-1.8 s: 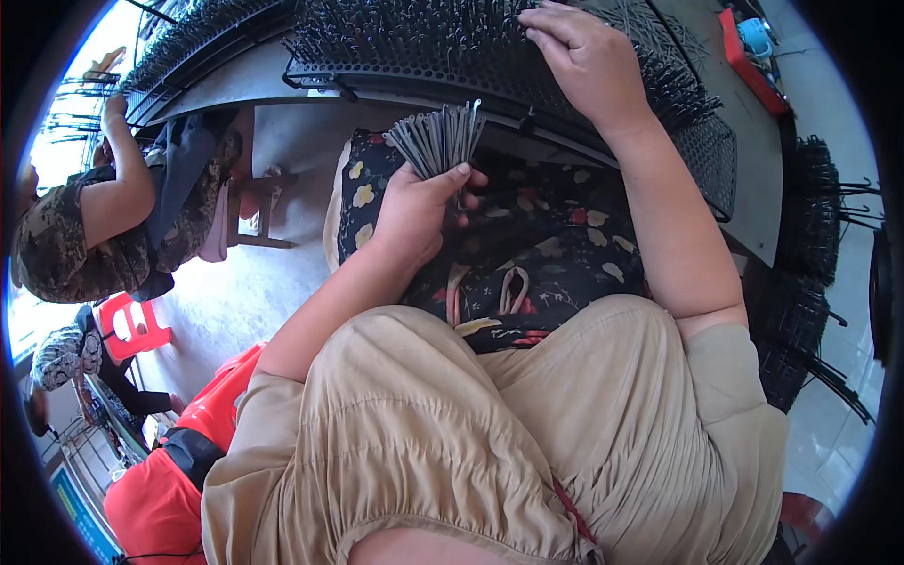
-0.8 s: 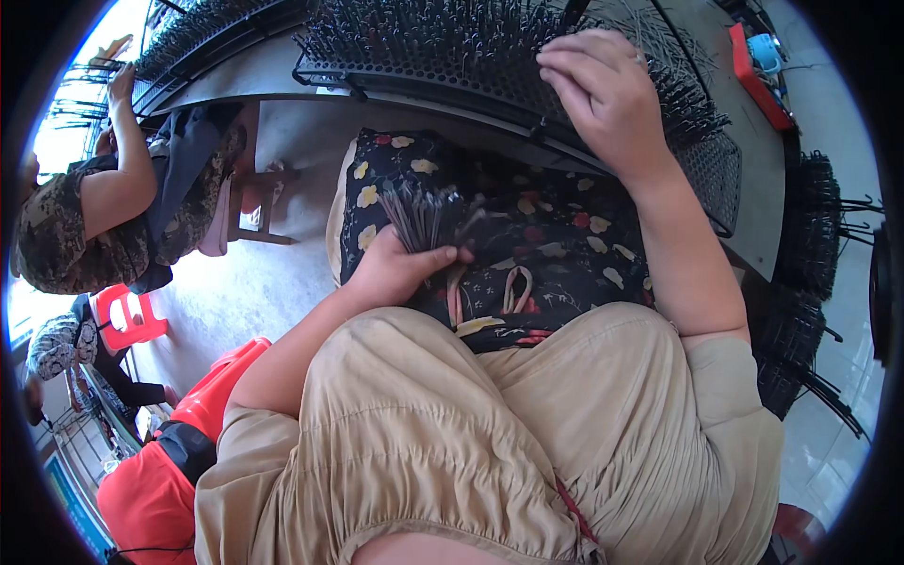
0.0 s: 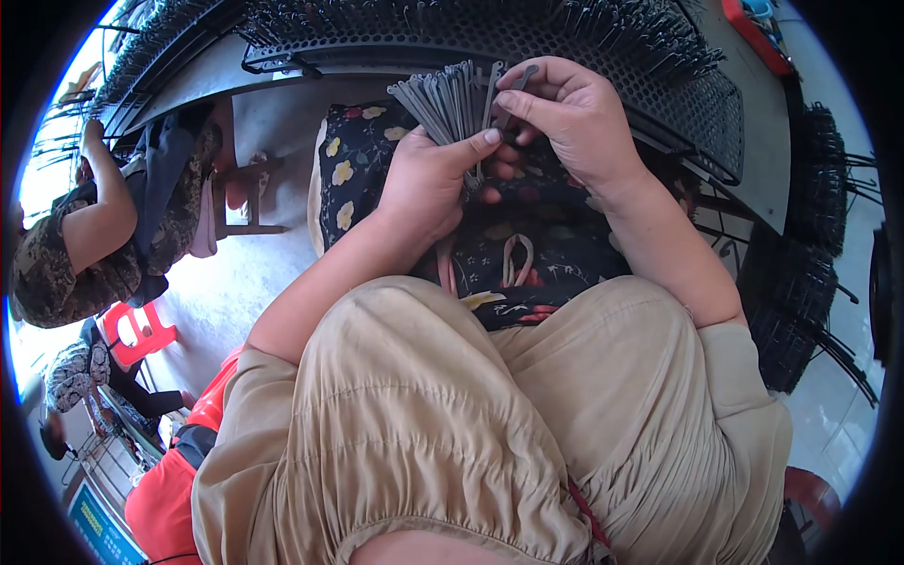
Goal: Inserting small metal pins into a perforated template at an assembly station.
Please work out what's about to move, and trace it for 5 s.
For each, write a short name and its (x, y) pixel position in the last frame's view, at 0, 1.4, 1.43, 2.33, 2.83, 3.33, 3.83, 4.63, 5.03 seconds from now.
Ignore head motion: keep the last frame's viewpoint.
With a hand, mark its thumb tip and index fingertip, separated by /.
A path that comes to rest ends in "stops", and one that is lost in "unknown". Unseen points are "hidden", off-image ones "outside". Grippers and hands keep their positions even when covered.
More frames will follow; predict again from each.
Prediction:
bundle of metal pins: (451, 109) (429, 110) (429, 110) (446, 108) (443, 109) (438, 109) (443, 105) (450, 99) (455, 92)
a few thin metal pins: (510, 96) hidden hidden (573, 17) (565, 18) (567, 26) outside hidden hidden
a few thin metal pins: hidden hidden hidden (487, 97) (486, 98) (481, 97) (488, 97) (502, 97) (536, 89)
left hand: (492, 132)/(498, 125) (469, 131)/(475, 135) (469, 131)/(475, 134) (483, 131)/(485, 133) (481, 134)/(482, 133) (477, 133)/(475, 132) unknown
right hand: (506, 96)/(500, 85) (539, 4)/outside (539, 6)/outside (617, 15)/(621, 1) (607, 19)/(603, 10) (611, 21)/(604, 12) outside (520, 64)/(513, 47) (578, 50)/(573, 37)

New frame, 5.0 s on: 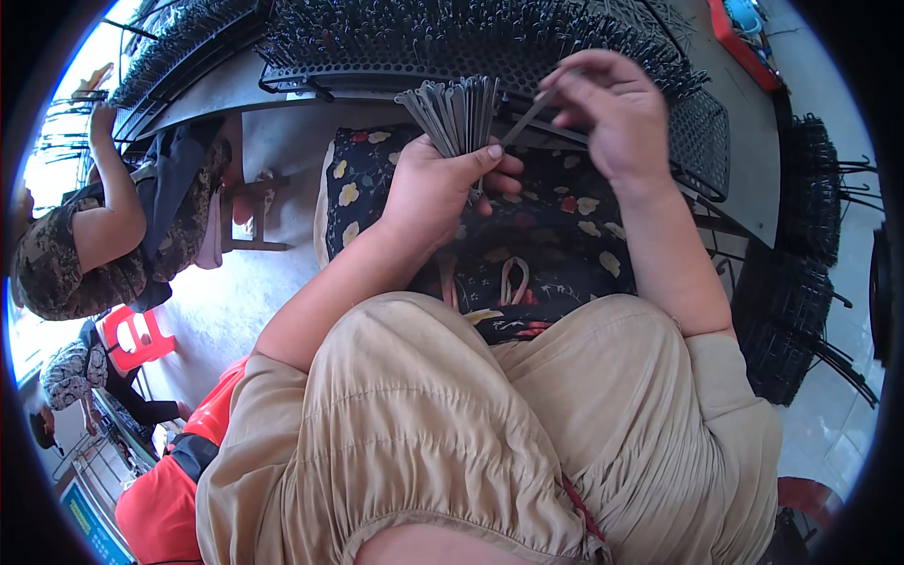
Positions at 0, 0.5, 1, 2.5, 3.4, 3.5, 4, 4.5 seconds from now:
bundle of metal pins: (455, 119) (456, 130) (457, 135) (464, 123) (470, 133) (472, 133) (478, 131) (503, 117)
a few thin metal pins: (528, 116) (585, 58) (571, 35) hidden hidden hidden hidden hidden
a few thin metal pins: hidden hidden hidden (545, 114) (572, 88) (575, 85) (590, 71) (616, 70)
left hand: (494, 146)/(500, 144) (491, 159)/(491, 158) (490, 165)/(490, 167) (500, 155)/(504, 154) (495, 164)/(497, 165) unknown
right hand: (566, 78)/(562, 67) (632, 58)/(630, 46) (591, 37)/(584, 22) (587, 77)/(581, 62) (583, 44)/(578, 26) (582, 40)/(576, 22) (606, 60)/(602, 39) (631, 61)/(644, 36)

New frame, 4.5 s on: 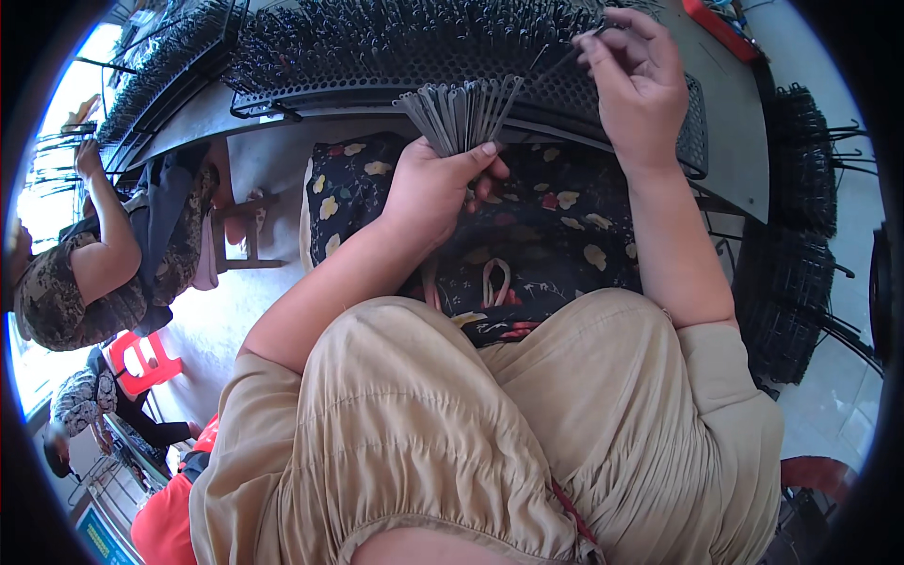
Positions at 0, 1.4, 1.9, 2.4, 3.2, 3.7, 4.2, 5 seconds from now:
bundle of metal pins: (460, 119) (470, 130) (473, 131) (477, 134) (476, 133) (471, 130) (482, 134) (486, 132)
a few thin metal pins: (568, 55) (593, 49) (538, 57) (610, 55) hidden hidden hidden hidden
left hand: (491, 146)/(496, 151) (500, 153)/(509, 159) (505, 156)/(512, 161) (504, 158)/(513, 155) (507, 159)/(511, 165) (508, 155)/(513, 166) (509, 161)/(519, 161) (518, 160)/(522, 160)
right hand: (581, 43)/(592, 15) (587, 53)/(598, 34) (555, 77)/(552, 60) (617, 47)/(640, 34) (600, 45)/(618, 43) (586, 72)/(589, 53) (625, 47)/(649, 33) (613, 69)/(627, 53)

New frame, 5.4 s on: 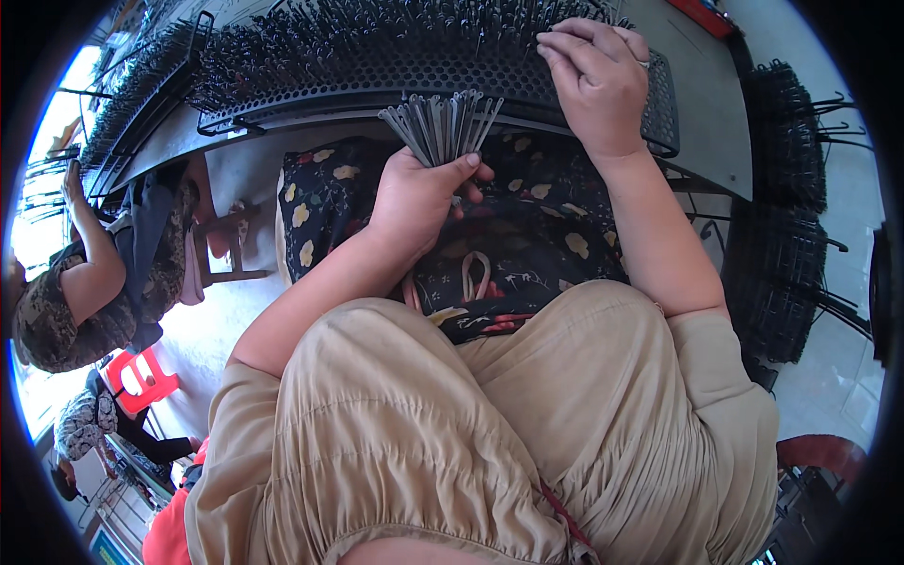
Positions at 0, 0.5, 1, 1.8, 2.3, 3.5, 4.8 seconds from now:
a few thin metal pins: hidden (549, 83) (591, 54) (575, 51) (555, 42) hidden hidden
a few thin metal pins: hidden hidden hidden hidden hidden (543, 121) (592, 54)
left hand: (475, 157)/(479, 158) (481, 154)/(485, 153) (480, 158)/(484, 159) (470, 161)/(474, 164) (470, 165)/(474, 168) (493, 162)/(497, 171) (484, 161)/(484, 174)
right hand: (551, 44)/(554, 32) (588, 56)/(589, 42) (627, 42)/(628, 28) (608, 35)/(602, 23) (571, 30)/(564, 17) (592, 84)/(587, 72) (624, 51)/(613, 41)

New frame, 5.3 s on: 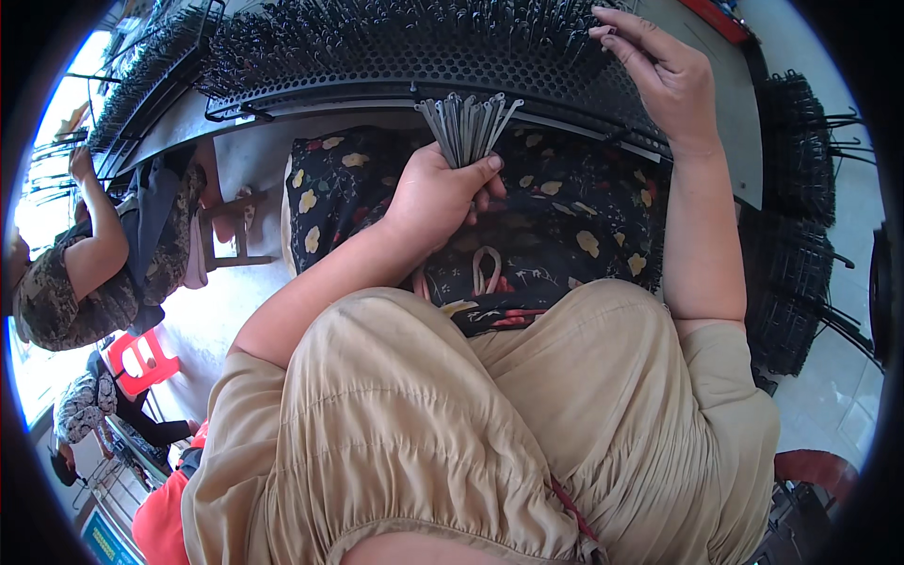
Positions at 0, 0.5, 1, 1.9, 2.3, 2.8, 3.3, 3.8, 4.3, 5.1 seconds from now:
bundle of metal pins: (465, 131) (463, 131) (461, 131) (356, 136) (347, 134) (349, 132) (341, 133) (342, 134) (345, 136) (350, 137)
a few thin metal pins: (596, 45) (620, 47) hidden hidden hidden hidden hidden hidden hidden hidden
right hand: (611, 35)/(601, 13) (649, 33)/(644, 16) (612, 52)/(605, 34) (370, 10)/outside (368, 13)/(379, 2) (374, 12)/(387, 4) (377, 24)/(376, 13) (405, 11)/outside (386, 2)/outside outside

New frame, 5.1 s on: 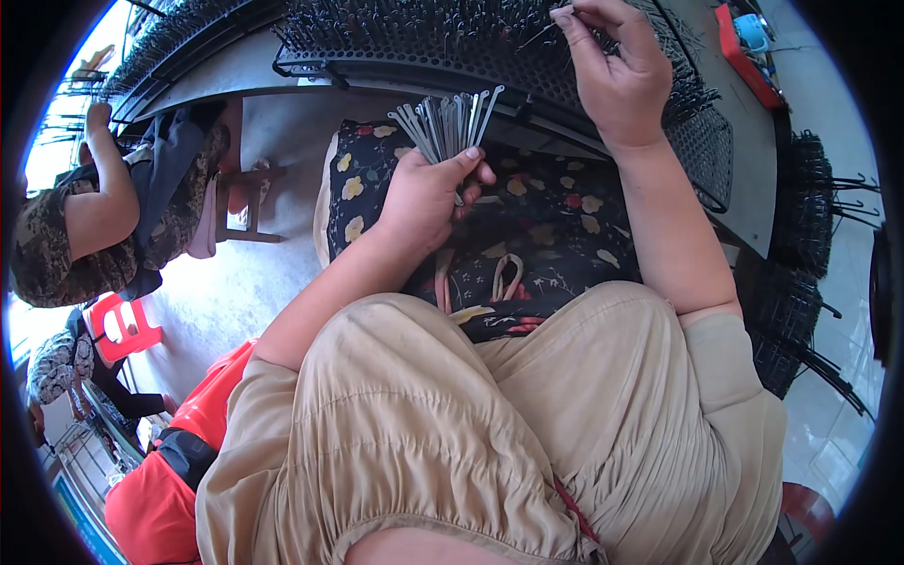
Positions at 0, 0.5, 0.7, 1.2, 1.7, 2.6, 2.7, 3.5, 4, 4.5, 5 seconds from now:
bundle of metal pins: (445, 129) (447, 126) (449, 123) (455, 128) (462, 128) (465, 134) (462, 136) (454, 128) (474, 130) stops
left hand: (474, 147)/(482, 167) (476, 147)/(484, 162) (478, 146)/(484, 154) (487, 151)/(495, 155) (489, 152)/(496, 155) (495, 158)/(506, 160) (490, 160)/(499, 157) (482, 149)/(491, 150) (503, 156)/(511, 156) (502, 154)/(510, 158) (505, 149)/(513, 149)
right hand: (565, 16)/(580, 5) (542, 30)/(544, 14) (549, 38)/(544, 22) (575, 36)/(576, 20) (556, 27)/(560, 24) (600, 36)/(614, 28) (597, 36)/(610, 30) (536, 63)/(533, 45) (587, 61)/(606, 42) (580, 42)/(600, 25) (546, 114)/(543, 93)

